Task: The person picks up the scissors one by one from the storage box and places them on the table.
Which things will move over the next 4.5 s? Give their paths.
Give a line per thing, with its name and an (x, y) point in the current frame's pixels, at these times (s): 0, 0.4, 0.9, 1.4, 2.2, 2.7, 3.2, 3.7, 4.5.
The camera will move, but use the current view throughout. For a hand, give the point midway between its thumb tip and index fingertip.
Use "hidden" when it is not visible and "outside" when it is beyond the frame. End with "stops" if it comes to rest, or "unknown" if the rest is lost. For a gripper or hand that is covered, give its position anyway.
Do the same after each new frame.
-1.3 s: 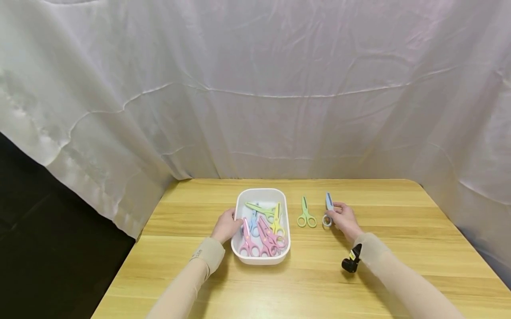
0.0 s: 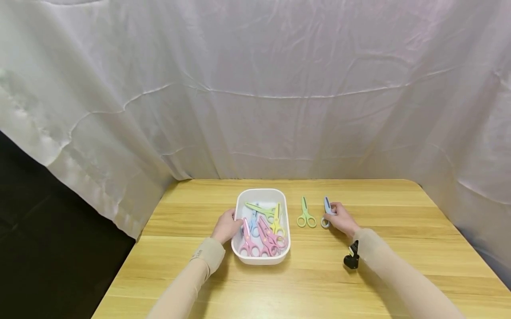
right hand: (329, 210) (329, 210) (329, 209) (329, 210) (330, 211) (329, 211) (332, 209) (333, 203) (296, 193)

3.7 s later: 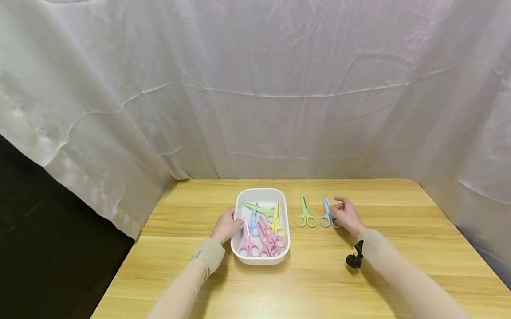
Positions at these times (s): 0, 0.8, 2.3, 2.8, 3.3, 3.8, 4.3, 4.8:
right hand: (333, 202) (296, 192) (258, 208) (263, 211) (264, 216) (265, 219) stops

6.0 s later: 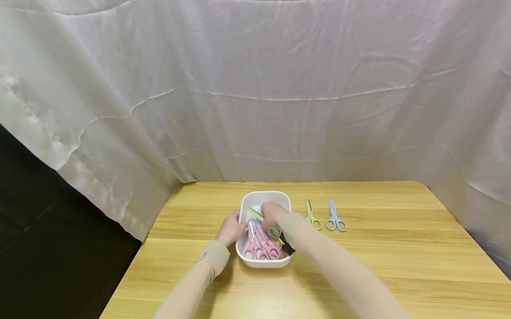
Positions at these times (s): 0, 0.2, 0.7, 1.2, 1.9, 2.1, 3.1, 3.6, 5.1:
green scissors: (265, 222) (265, 220) (263, 218) (264, 214) (266, 206) (268, 204) (280, 207) (283, 207) (308, 212)
right hand: (266, 224) (266, 222) (264, 220) (264, 214) (266, 206) (267, 205) (276, 203) (281, 200) (306, 206)

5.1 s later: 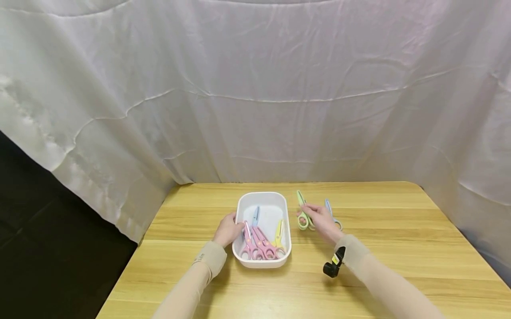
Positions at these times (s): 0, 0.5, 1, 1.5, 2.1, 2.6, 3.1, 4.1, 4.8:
green scissors: (304, 212) (314, 212) (324, 212) (335, 211) (352, 211) (358, 216) (355, 215) stops
right hand: (302, 207) (312, 208) (322, 207) (335, 207) (351, 208) (360, 212) (357, 212) stops

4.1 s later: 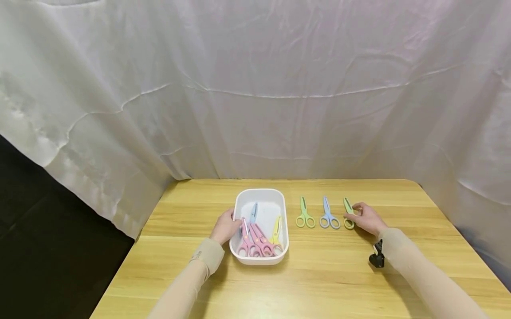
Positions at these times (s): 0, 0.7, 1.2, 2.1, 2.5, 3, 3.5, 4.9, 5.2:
right hand: (351, 211) (353, 212) (351, 215) (352, 214) (354, 210) (342, 209) (331, 220) (332, 219) (326, 213)

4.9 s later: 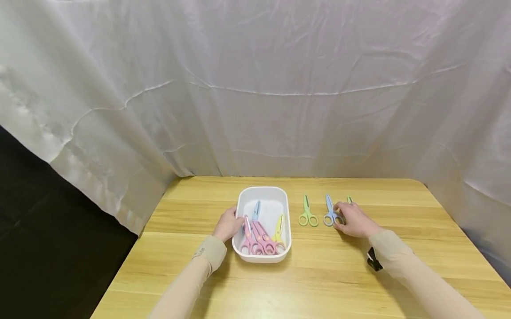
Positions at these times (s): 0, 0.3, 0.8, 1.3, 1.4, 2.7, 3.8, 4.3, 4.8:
pink scissors: (261, 239) (261, 239) (261, 239) (261, 239) (261, 239) (261, 239) (262, 240) (262, 227) (262, 224)
right hand: (335, 218) (330, 212) (296, 206) (267, 213) (263, 216) (258, 230) (257, 241) (257, 228) unknown

